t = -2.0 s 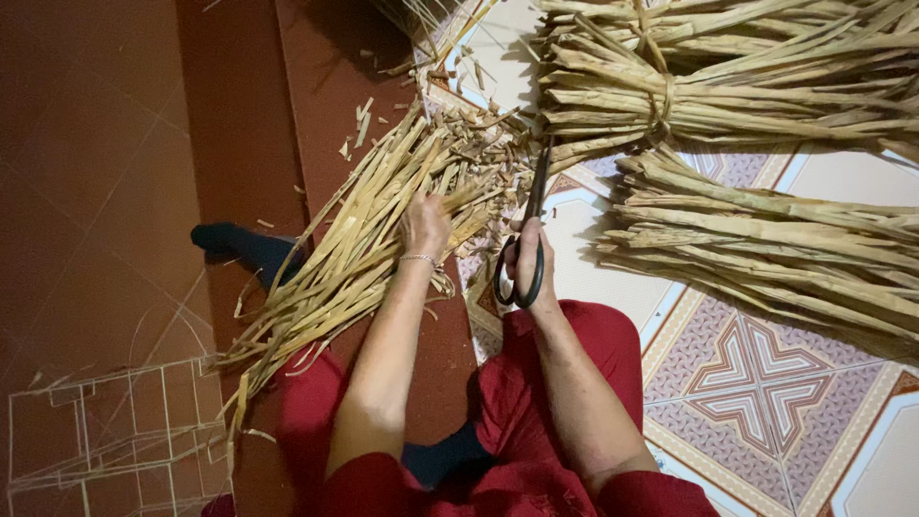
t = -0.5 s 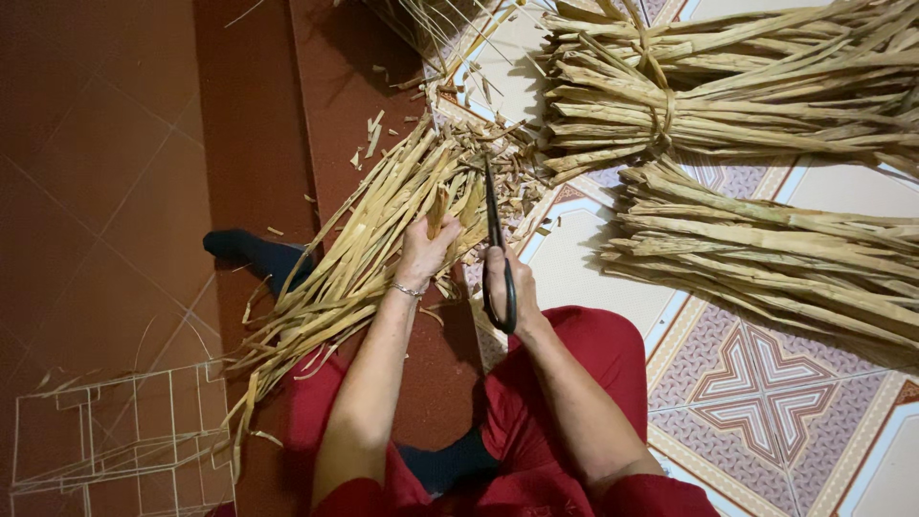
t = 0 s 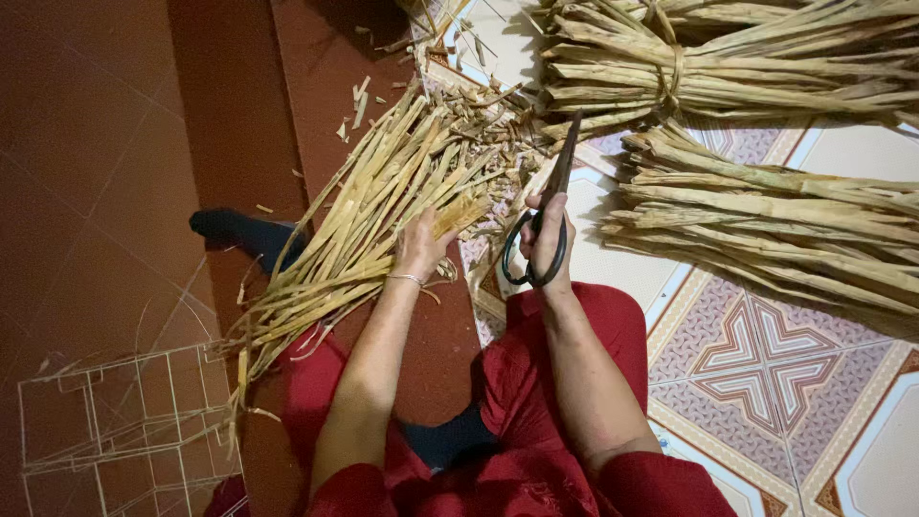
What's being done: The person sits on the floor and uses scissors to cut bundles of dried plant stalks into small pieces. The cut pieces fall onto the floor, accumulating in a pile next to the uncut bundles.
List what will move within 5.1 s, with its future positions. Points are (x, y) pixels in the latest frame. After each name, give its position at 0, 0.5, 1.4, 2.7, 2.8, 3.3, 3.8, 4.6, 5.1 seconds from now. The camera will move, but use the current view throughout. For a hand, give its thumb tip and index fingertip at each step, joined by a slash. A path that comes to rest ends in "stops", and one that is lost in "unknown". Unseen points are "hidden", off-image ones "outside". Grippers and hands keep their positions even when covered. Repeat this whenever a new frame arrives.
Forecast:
black-handled scissors: (549, 208) (494, 228) (485, 235) (492, 227) (492, 227) (506, 226) (540, 211) (485, 229) (486, 230)
small bunch of dried stalks: (409, 247) (400, 232) (398, 232) (402, 229) (402, 230) (409, 234) (412, 241) (401, 233) (404, 232)
left hand: (456, 228)/(441, 204) (431, 204)/(428, 199) (431, 205)/(430, 200) (441, 204)/(438, 199) (443, 205)/(440, 200) (448, 210)/(444, 213) (444, 225)/(447, 206) (444, 204)/(440, 197) (444, 205)/(440, 199)
right hand: (566, 198)/(530, 204) (491, 229)/(487, 235) (481, 239)/(486, 253) (488, 230)/(487, 217) (487, 231)/(484, 222) (505, 228)/(489, 236) (548, 205)/(518, 212) (482, 234)/(481, 242) (485, 235)/(479, 248)

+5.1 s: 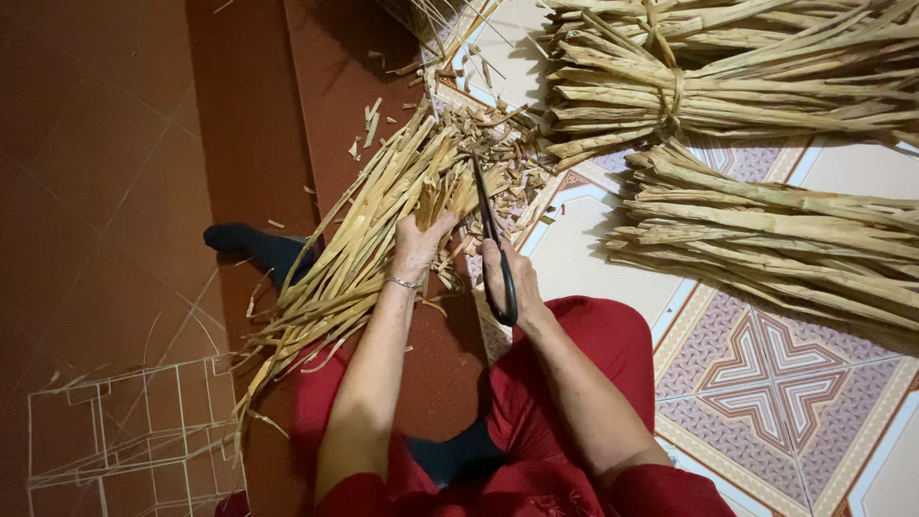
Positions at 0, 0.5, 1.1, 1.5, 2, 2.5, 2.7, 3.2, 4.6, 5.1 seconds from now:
black-handled scissors: (494, 241) (539, 224) (526, 227) (530, 229) (503, 232) (525, 228) (522, 229) (498, 236) (521, 226) (506, 230)
small bunch of dried stalks: (414, 241) (425, 236) (428, 237) (430, 233) (418, 231) (424, 236) (422, 234) (421, 235) (436, 229) (424, 236)
left hand: (453, 216)/(450, 211) (463, 219)/(451, 201) (463, 214)/(462, 201) (467, 204)/(463, 205) (460, 205)/(448, 216) (448, 219)/(442, 213) (448, 221)/(440, 211) (454, 209)/(449, 209) (470, 201)/(460, 205) (464, 215)/(458, 219)
right hand: (492, 245)/(486, 259) (549, 216)/(517, 227) (525, 222)/(508, 237) (529, 224)/(511, 237) (503, 237)/(494, 242) (527, 224)/(509, 234) (521, 225)/(506, 242) (496, 240)/(495, 254) (519, 224)/(508, 237) (505, 234)/(500, 245)

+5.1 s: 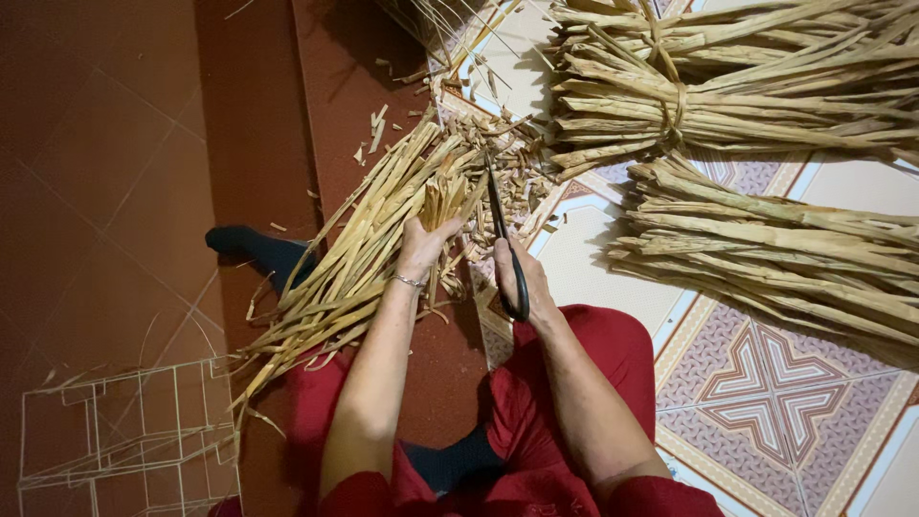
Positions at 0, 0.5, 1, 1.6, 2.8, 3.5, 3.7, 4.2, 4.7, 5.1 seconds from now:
black-handled scissors: (501, 237) (496, 241) (515, 239) (523, 228) (485, 251) (486, 249) (482, 252) (508, 247) (517, 232) (503, 241)
left hand: (459, 222)/(453, 226) (457, 220)/(455, 229) (445, 213)/(445, 218) (457, 216)/(457, 220) (452, 216)/(452, 228) (452, 219)/(451, 226) (444, 213)/(443, 221) (445, 228)/(442, 236) (443, 211)/(435, 209) (437, 220)/(430, 224)
right hand: (501, 241)/(495, 252) (490, 249)/(494, 247) (513, 240)/(496, 249) (522, 225)/(504, 238) (480, 251)/(483, 267) (487, 251)/(479, 267) (484, 254)/(479, 262) (515, 238)/(487, 251) (521, 228)/(499, 240) (501, 238)/(493, 261)

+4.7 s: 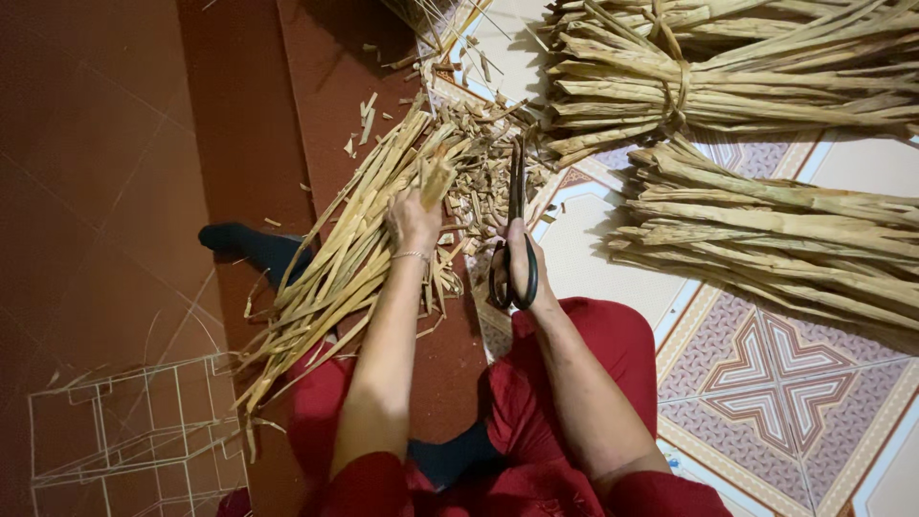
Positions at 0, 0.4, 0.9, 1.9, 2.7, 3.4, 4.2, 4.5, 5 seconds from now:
black-handled scissors: (515, 225) (501, 235) (499, 240) (517, 236) (492, 237) (483, 246) (480, 250) (474, 251) (481, 248)
small bunch of dried stalks: (416, 233) (405, 236) (395, 250) (402, 248) (395, 236) (379, 244) (415, 248) stops
left hand: (439, 204)/(431, 202) (433, 213)/(427, 218) (431, 224)/(424, 215) (402, 200)/(416, 198) (425, 210)/(416, 213) (405, 222)/(400, 215) (447, 220)/(444, 235) (437, 214)/(435, 214) (431, 212)/(433, 217)
right hand: (518, 222)/(497, 233) (498, 233)/(491, 256) (499, 243)/(488, 261) (516, 234)/(493, 242) (488, 243)/(488, 247) (483, 257)/(480, 237) (477, 262)/(475, 247) (479, 261)/(479, 241) (487, 255)/(489, 274)

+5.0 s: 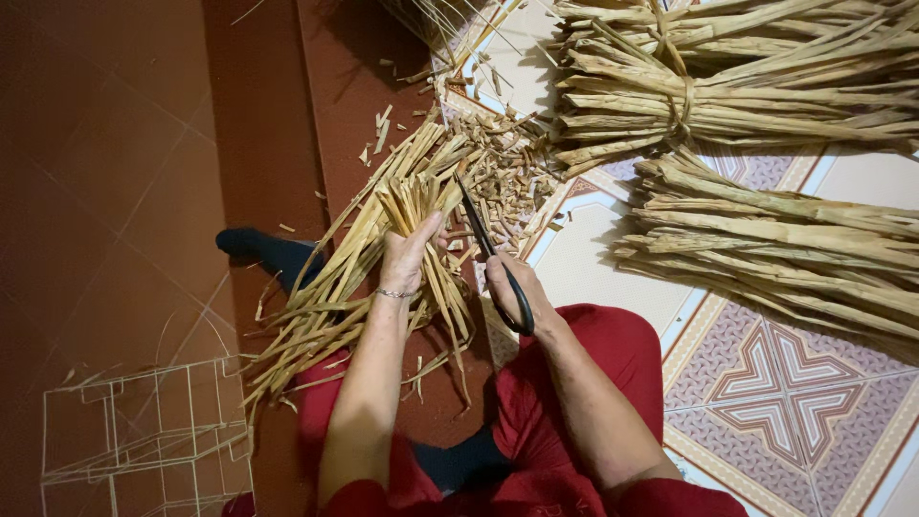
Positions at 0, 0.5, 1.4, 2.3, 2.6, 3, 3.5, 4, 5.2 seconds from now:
black-handled scissors: (487, 251) (542, 233) (510, 236) (512, 240) (496, 251) (487, 256) (499, 247) (514, 245) (492, 257)
small bunch of dried stalks: (415, 253) (401, 250) (411, 253) (416, 272) (430, 259) (429, 260) (431, 264) (422, 242) (427, 261)
left hand: (438, 215)/(440, 220) (432, 222)/(420, 217) (437, 225)/(436, 227) (447, 247)/(446, 244) (454, 231)/(454, 232) (456, 226)/(457, 228) (458, 237)/(456, 246) (440, 218)/(431, 215) (457, 236)/(452, 237)
right hand: (492, 258)/(494, 277) (553, 226)/(520, 236) (513, 237)/(502, 256) (509, 242)/(504, 256) (495, 254)/(494, 264) (484, 261)/(483, 269) (504, 250)/(485, 262) (520, 235)/(496, 250) (488, 262)/(489, 269)

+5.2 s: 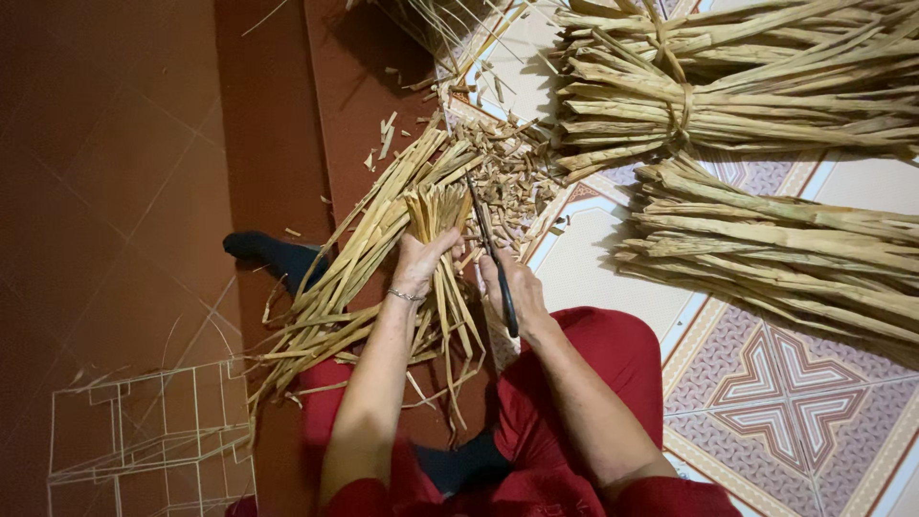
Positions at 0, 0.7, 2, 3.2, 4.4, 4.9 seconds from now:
black-handled scissors: (491, 253) (520, 239) (491, 254) (475, 265) (470, 279) (470, 279)
small bunch of dried stalks: (428, 258) (421, 233) (436, 259) (466, 311) (433, 397) (349, 334)
left hand: (457, 233)/(453, 235) (434, 212)/(426, 207) (462, 230)/(463, 240) (538, 298)/(515, 280) (387, 340)/(399, 336) (333, 277)/(351, 279)
right hand: (487, 258)/(489, 266) (523, 227)/(502, 244) (490, 259)/(490, 271) (483, 297)/(470, 266) (453, 447)/(459, 437) (424, 441)/(391, 436)

